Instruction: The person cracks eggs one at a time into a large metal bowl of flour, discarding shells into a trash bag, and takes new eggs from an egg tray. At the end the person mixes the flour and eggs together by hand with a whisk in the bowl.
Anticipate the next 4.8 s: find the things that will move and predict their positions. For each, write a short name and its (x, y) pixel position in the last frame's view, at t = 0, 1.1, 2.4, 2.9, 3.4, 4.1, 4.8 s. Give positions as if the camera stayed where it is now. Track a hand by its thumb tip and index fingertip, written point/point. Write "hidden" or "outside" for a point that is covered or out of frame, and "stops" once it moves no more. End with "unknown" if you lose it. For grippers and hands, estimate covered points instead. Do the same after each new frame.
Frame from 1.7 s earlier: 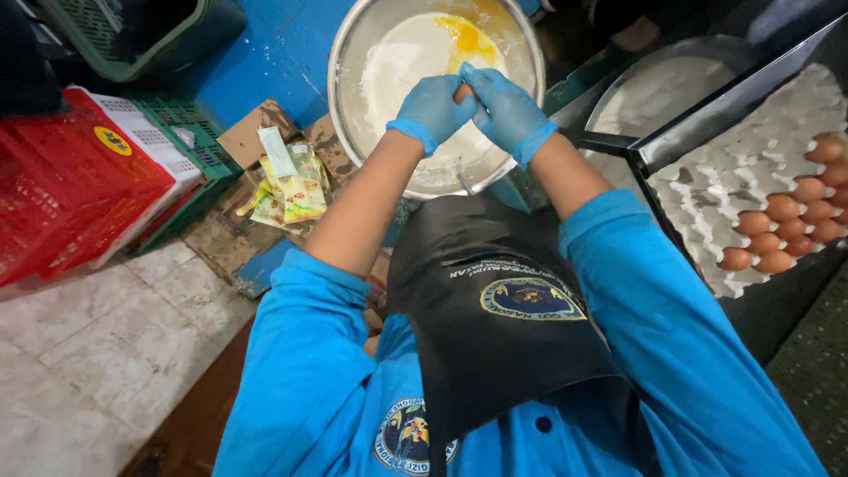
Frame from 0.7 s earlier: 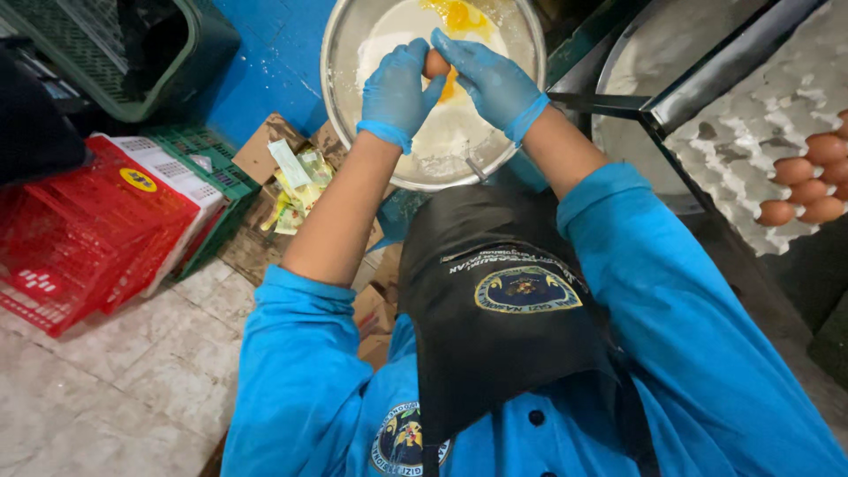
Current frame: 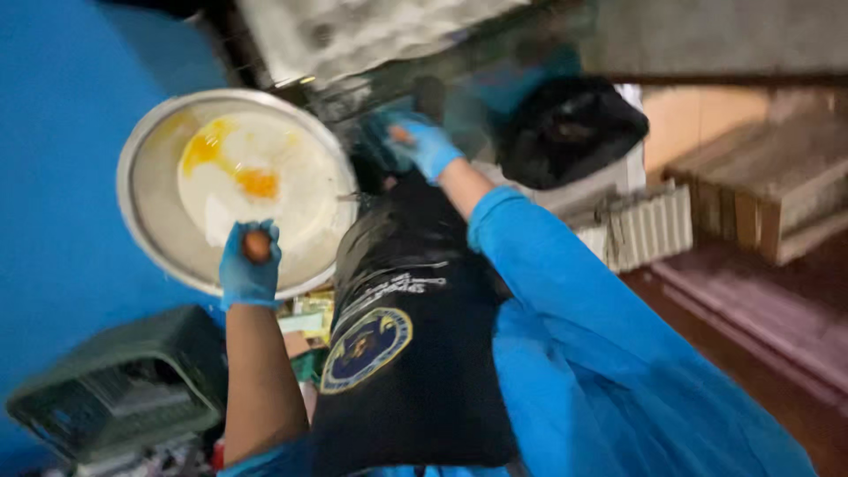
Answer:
brown egg: (257, 245) (267, 99) (271, 220) (217, 33) (236, 171) (216, 237) (180, 247)
left hand: (237, 218)/(254, 218) (281, 176)/(294, 150) (270, 227)/(259, 218) (292, 208)/(293, 193) (249, 211)/(212, 198) (225, 238)/(210, 230) (181, 243)/(174, 235)
right hand: (392, 121)/(392, 117) (271, 111)/(236, 91) (279, 225)/(249, 223) (240, 49)/(196, 33) (211, 153)/(226, 170) (220, 243)/(192, 238) (193, 234)/(146, 248)

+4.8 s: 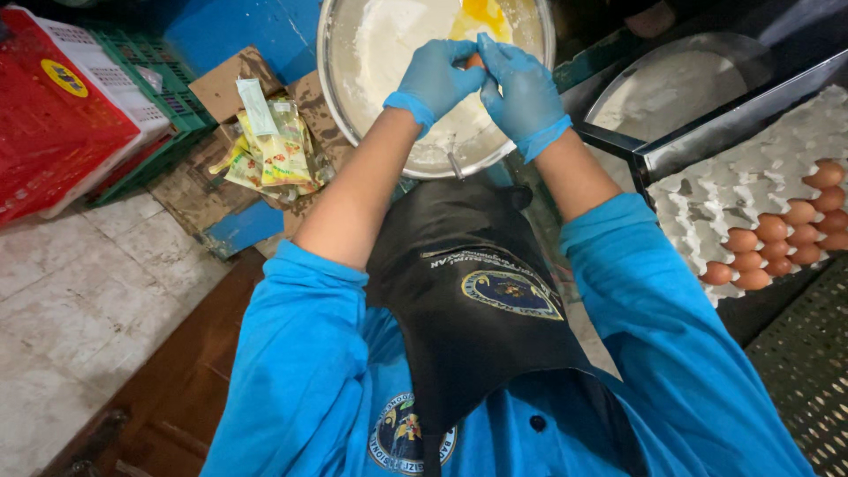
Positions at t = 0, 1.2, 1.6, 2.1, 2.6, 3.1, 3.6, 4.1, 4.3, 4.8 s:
brown egg: (473, 62) (462, 38) (485, 33) (562, 194) (537, 365) hidden hidden hidden hidden hidden
brown egg: (824, 174) (824, 174) (824, 174) (824, 174) (824, 174) (824, 174) (820, 184) (738, 306) (742, 311) (801, 229)
brown egg: (717, 273) (717, 273) (717, 273) (717, 273) (717, 273) (717, 273) (717, 273) (708, 266) (705, 263) (697, 257)
left hand: (482, 68)/(480, 52) (460, 47)/(471, 9) (477, 52)/(470, 22) (525, 136)/(530, 128) (540, 129)/(538, 126) (522, 148)/(516, 145) (553, 164)/(554, 154) (684, 270)/(697, 261) (681, 264)/(692, 260) (691, 267)/(700, 240)
right hand: (489, 77)/(479, 32) (497, 53)/(477, 17) (492, 63)/(500, 13) (571, 195)/(569, 164) (563, 355)/(550, 363) (740, 233)/(770, 220) (797, 182)/(837, 164) (754, 314)/(746, 286) (760, 323)/(751, 290) (808, 230)/(796, 201)

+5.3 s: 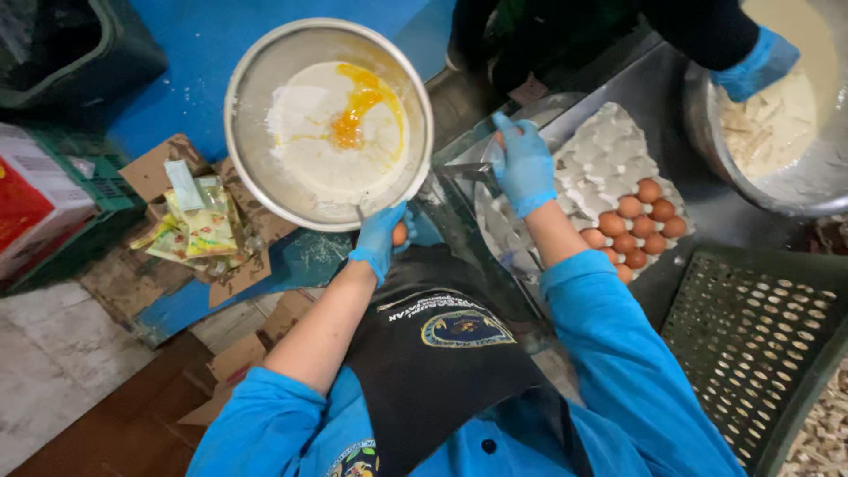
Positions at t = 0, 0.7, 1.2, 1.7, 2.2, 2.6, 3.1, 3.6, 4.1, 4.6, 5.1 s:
brown egg: (500, 138) (365, 145) (296, 92) (285, 92) (257, 66) (341, 107) (451, 362) hidden hidden hidden hidden
brown egg: (399, 233) hidden hidden hidden hidden (294, 134) (338, 216) (411, 236) (506, 143) (432, 147) (357, 157)
left hand: (403, 204)/(409, 210) (359, 144)/(366, 132) (301, 96)/(303, 89) (284, 95)/(291, 78) (267, 77)/(260, 48) (305, 106)/(313, 93) (347, 201)/(353, 206) (423, 207)/(426, 230) (419, 209)/(428, 218) (399, 173)/(404, 153) (356, 159)/(358, 143)
right hand: (496, 151)/(496, 123) (362, 152)/(355, 130) (311, 101)/(294, 58) (308, 105)/(275, 64) (286, 86)/(258, 45) (355, 103)/(347, 79) (478, 353)/(474, 352) (416, 260)/(439, 234) (499, 151)/(511, 120) (440, 139)/(436, 133) (362, 168)/(356, 136)

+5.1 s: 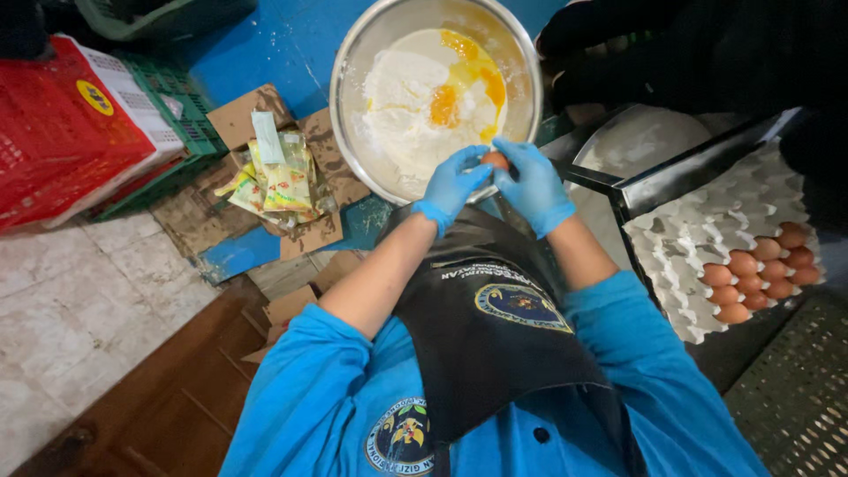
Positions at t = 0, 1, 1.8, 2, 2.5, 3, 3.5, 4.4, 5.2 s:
brown egg: (496, 163) (463, 106) (457, 88) (452, 86) (448, 76) (504, 164) (503, 370) hidden hidden
left hand: (490, 163)/(490, 144) (466, 110)/(474, 102) (445, 102)/(459, 71) (439, 100)/(451, 65) (436, 91)/(453, 56) (487, 169)/(509, 131) (427, 146)/(427, 135) (500, 182)/(503, 172) (656, 256)/(657, 260)
right hand: (497, 174)/(497, 141) (474, 121)/(462, 80) (482, 97)/(467, 63) (478, 97)/(463, 65) (482, 94)/(476, 58) (521, 158)/(520, 136) (517, 363)/(508, 362) (656, 269)/(680, 253) (670, 276)/(693, 256)

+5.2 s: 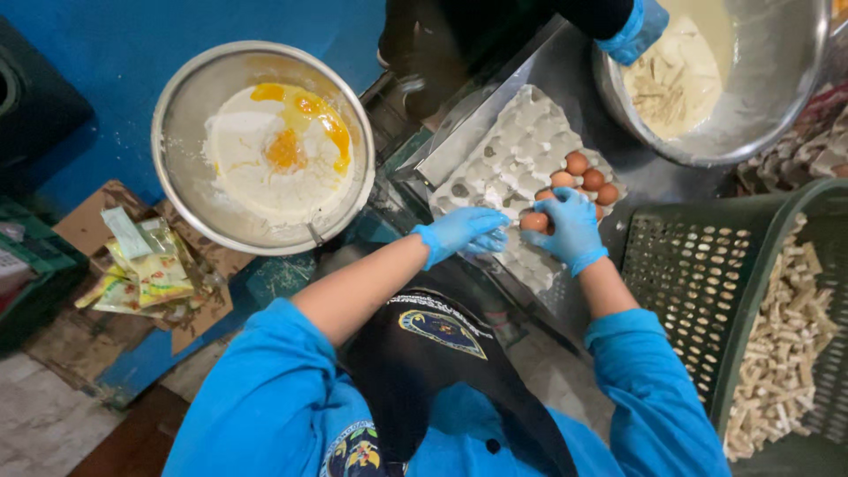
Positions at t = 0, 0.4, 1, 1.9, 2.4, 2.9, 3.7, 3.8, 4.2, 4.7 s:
brown egg: (546, 197) (548, 197) (495, 205) (416, 124) (329, 142) (214, 182) (99, 107) (100, 106) (96, 96) (70, 69)
brown egg: (534, 223) (534, 220) (489, 226) (311, 238) hidden hidden hidden hidden hidden hidden
left hand: (499, 219)/(508, 224) (522, 212)/(529, 222) (489, 181)/(507, 184) (321, 206)/(334, 213) (314, 188)/(320, 180) (267, 188)/(274, 175) (181, 121)/(187, 115) (179, 125)/(184, 109) (169, 122)/(166, 91) (152, 106)/(124, 57)
right hand: (528, 235)/(538, 208) (525, 228)/(539, 209) (474, 242)/(498, 210) (429, 131)/(431, 103) (364, 133)/(358, 127) (275, 196)/(266, 166) (189, 125)/(143, 91) (191, 126)/(142, 91) (191, 116)/(142, 86) (172, 100)/(135, 58)

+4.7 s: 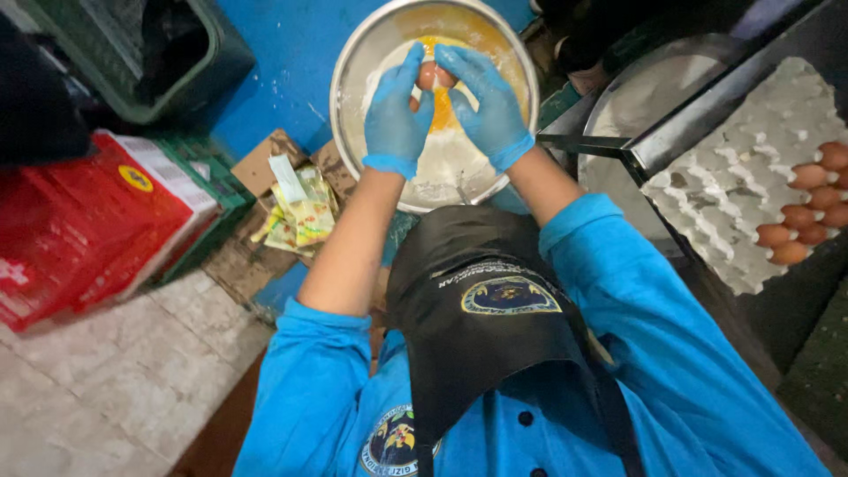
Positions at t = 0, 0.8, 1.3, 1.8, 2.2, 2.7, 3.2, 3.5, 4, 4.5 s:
brown egg: (435, 77) (571, 339) hidden hidden hidden hidden hidden hidden hidden hidden
brown egg: hidden (435, 179) (515, 197) (619, 155) (577, 154) (525, 153) (477, 129) (459, 99) (454, 93) (432, 73)
left hand: (429, 94)/(423, 48) (454, 156)/(459, 167) (542, 172)/(541, 180) (551, 168)/(557, 165) (530, 166)/(539, 169) (519, 151)/(525, 134) (487, 131)/(484, 107) (466, 104)/(471, 96) (454, 99)/(456, 85) (427, 84)/(434, 55)
right hand: (455, 90)/(444, 52) (597, 327)/(592, 321) (567, 253)/(587, 233) (604, 164)/(623, 133) (636, 127)/(646, 95) (530, 159)/(519, 141) (488, 144)/(478, 107) (474, 113)/(459, 74) (467, 110)/(443, 68) (460, 91)/(427, 53)

